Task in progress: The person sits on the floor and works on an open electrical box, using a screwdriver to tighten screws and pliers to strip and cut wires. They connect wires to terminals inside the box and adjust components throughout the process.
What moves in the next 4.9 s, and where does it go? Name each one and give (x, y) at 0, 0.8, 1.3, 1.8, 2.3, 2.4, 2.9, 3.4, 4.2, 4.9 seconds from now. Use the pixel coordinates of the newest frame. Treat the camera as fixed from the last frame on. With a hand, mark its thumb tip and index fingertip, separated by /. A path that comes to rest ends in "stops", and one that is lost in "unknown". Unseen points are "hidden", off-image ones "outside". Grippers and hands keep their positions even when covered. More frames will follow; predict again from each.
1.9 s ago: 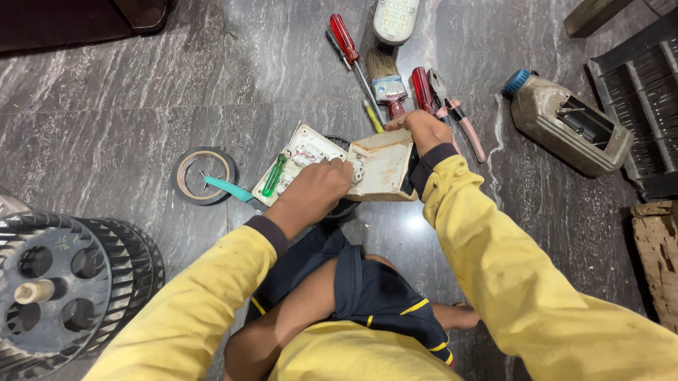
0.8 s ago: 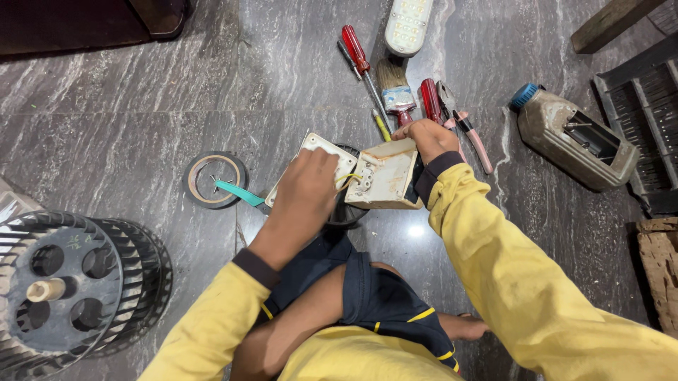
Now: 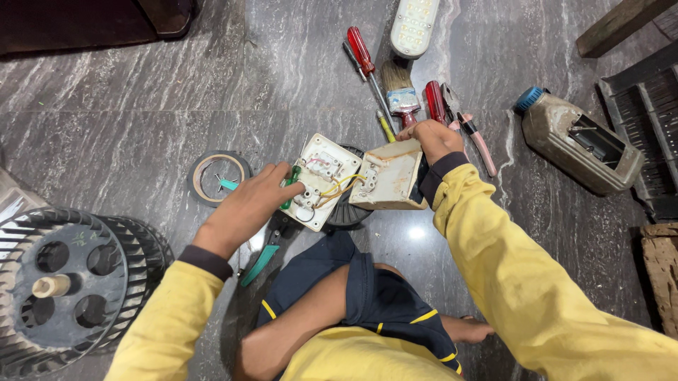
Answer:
cream electrical box base: (389, 177) (387, 171) (396, 169) (398, 173) (398, 174) (398, 174) (402, 170) (406, 161) (413, 158) (406, 155)
green-handled screwdriver: (290, 184) (340, 107) (370, 138) (386, 139) (388, 149) (394, 147) (396, 148) (400, 134) hidden hidden
left hand: (280, 202)/(299, 187) (355, 112)/(346, 95) (366, 147)/(372, 124) (381, 150)/(395, 115) (384, 141)/(407, 124) (398, 144)/(412, 125) (398, 143)/(423, 127) (402, 121)/(424, 104) (428, 111)/(453, 89) (423, 111)/(435, 84)
right hand: (417, 129)/(408, 136) (416, 123)/(406, 130) (418, 120)/(410, 126) (419, 122)/(410, 126) (420, 119)/(411, 125) (420, 119)/(411, 124) (423, 112)/(413, 118) (428, 104)/(417, 111) (433, 92)/(420, 101) (426, 86)/(414, 94)

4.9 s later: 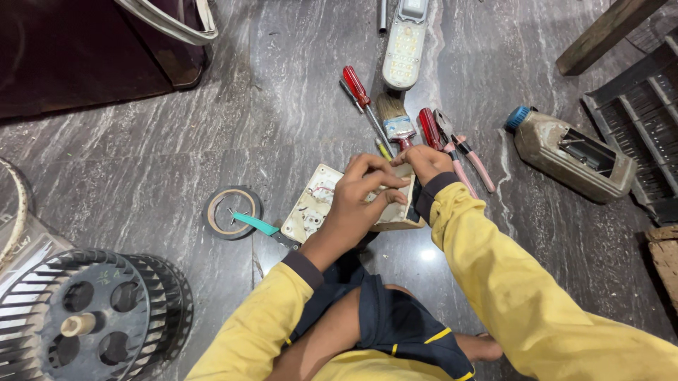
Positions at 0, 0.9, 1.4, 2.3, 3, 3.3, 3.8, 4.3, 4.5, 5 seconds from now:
green-handled screwdriver: hidden (384, 189) (392, 177) hidden hidden hidden hidden hidden hidden hidden
left hand: (396, 196)/(400, 181) (377, 187)/(400, 174) (375, 183)/(406, 160) (395, 195)/(406, 173) (389, 190)/(392, 179) (378, 189)/(392, 181) (366, 191)/(389, 177) (392, 190)/(393, 181) (377, 187)/(390, 175) (389, 188)/(395, 176)

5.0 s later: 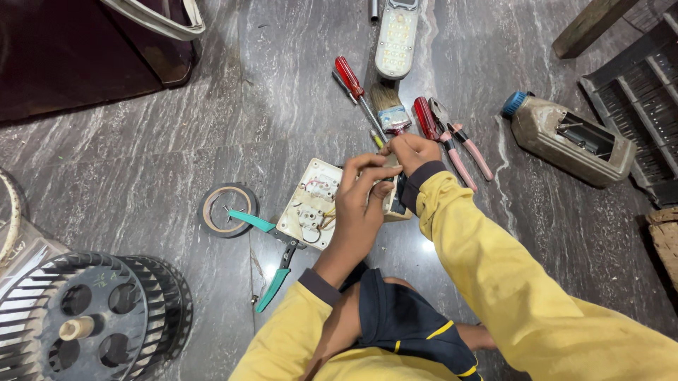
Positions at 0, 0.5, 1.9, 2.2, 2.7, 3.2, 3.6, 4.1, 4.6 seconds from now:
cream electrical box base: (393, 203) (397, 202) (390, 203) (389, 204) (386, 197) (380, 191) (383, 190) stops
left hand: (387, 182)/(393, 169) (390, 181)/(394, 173) (367, 189)/(386, 179) (365, 192)/(384, 183) (358, 184)/(378, 175) (304, 158)/(308, 148) (344, 205)/(338, 206) (306, 193)/(305, 184) (304, 189)/(306, 180)
right hand: (394, 146)/(386, 153) (395, 141)/(385, 150) (390, 141)/(381, 152) (392, 147)/(384, 156) (396, 143)/(388, 151) (400, 141)/(392, 149) (403, 143)/(395, 150) (404, 144)/(397, 149) (413, 150)/(404, 154)

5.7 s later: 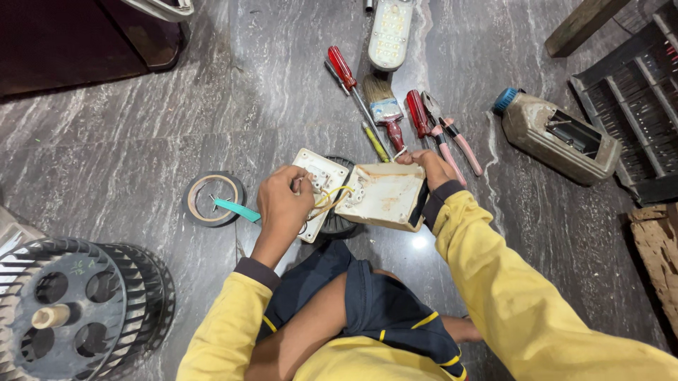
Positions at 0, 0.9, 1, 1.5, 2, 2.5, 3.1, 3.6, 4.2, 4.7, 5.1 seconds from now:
cream electrical box base: (383, 195) (384, 194) (385, 195) (383, 206) (389, 208) (384, 211) (371, 222) (366, 231) (364, 219) (378, 228) (378, 228)
white switch and socket faceplate: (320, 188) (320, 188) (320, 188) (320, 188) (320, 188) (320, 188) (301, 176) (314, 169) (302, 173) (306, 181) (308, 178)
left hand: (309, 178)/(305, 179) (303, 184)/(303, 179) (309, 187)/(308, 182) (318, 196)/(319, 190) (322, 195)/(319, 191) (257, 200)/(241, 201) (276, 193)/(281, 198) (280, 175)/(285, 173) (281, 200)/(280, 201) (283, 204)/(284, 222) (356, 186)/(347, 173)
right hand: (419, 156)/(408, 157) (423, 158)/(414, 159) (423, 162)/(414, 163) (421, 177)/(409, 178) (424, 182)/(423, 186) (423, 190)/(422, 191) (415, 219)/(415, 219) (408, 240)/(409, 248) (406, 228)/(402, 237) (456, 266)/(458, 268) (449, 297)/(462, 295)

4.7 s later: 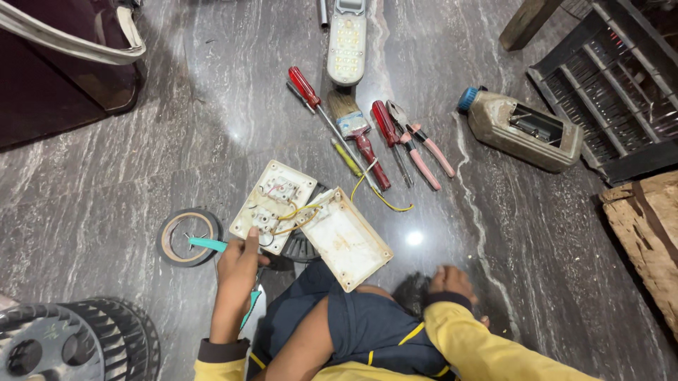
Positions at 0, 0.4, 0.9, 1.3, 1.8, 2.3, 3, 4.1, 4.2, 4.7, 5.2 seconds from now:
green-handled screwdriver: hidden hidden hidden hidden hidden (352, 180) hidden (208, 142) (218, 147) hidden hidden
yellow wire piece: (357, 185) (357, 185) (373, 179) (385, 173) (401, 166) (374, 184) (316, 151) (388, 196) (423, 187) (380, 181) (360, 183)
small white wire sleeve: (371, 165) (371, 165) (379, 162) (388, 159) (403, 154) (362, 150) (312, 145) (241, 138) (251, 147) (207, 196) (271, 176)
left hand: (253, 233)/(259, 250) (320, 206)/(310, 194) (390, 162)/(390, 159) (404, 138)/(410, 125) (401, 154)/(404, 151) (375, 169)/(356, 163) (304, 127)/(309, 139) (226, 124)/(227, 131) (241, 133)/(239, 136) (213, 197)/(211, 195) (285, 175)/(284, 167)
right hand: (441, 267)/(444, 268) (440, 299)/(452, 295) (441, 293)/(445, 289) (444, 292)/(456, 283) (401, 167)/(396, 167) (383, 180)/(375, 174) (313, 149)/(310, 162) (386, 208)/(384, 208) (420, 202)/(419, 202) (385, 187)/(379, 203) (362, 190)/(357, 204)

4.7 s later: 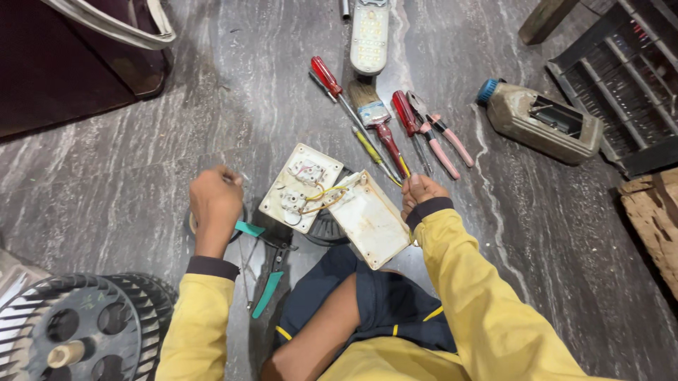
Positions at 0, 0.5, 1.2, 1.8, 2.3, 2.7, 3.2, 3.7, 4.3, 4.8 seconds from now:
green-handled screwdriver: hidden hidden (343, 171) (337, 182) (334, 186) (321, 167) (295, 151) (302, 164) hidden hidden
yellow wire piece: (406, 169) (385, 170) (372, 177) (367, 179) (364, 186) (348, 178) (379, 186) (370, 179) (363, 186) (399, 181)
small white wire sleeve: (230, 180) (299, 157) (360, 163) (357, 175) (356, 175) (343, 165) (326, 160) (308, 154) hidden hidden
left hand: (236, 180)/(234, 178) (316, 154)/(315, 146) (363, 160)/(355, 159) (354, 168)/(348, 169) (353, 178)/(344, 179) (332, 166)/(332, 163) (307, 143)/(300, 146) (315, 156)/(311, 153) (284, 182)/(281, 168) (290, 179)/(290, 166)
right hand: (413, 173)/(406, 191) (390, 175)/(384, 190) (380, 182)/(372, 196) (376, 186)/(368, 194) (373, 194)/(368, 198) (353, 189)/(350, 194) (382, 196)/(378, 199) (374, 190)/(370, 191) (369, 196)/(373, 191) (402, 188)/(405, 188)

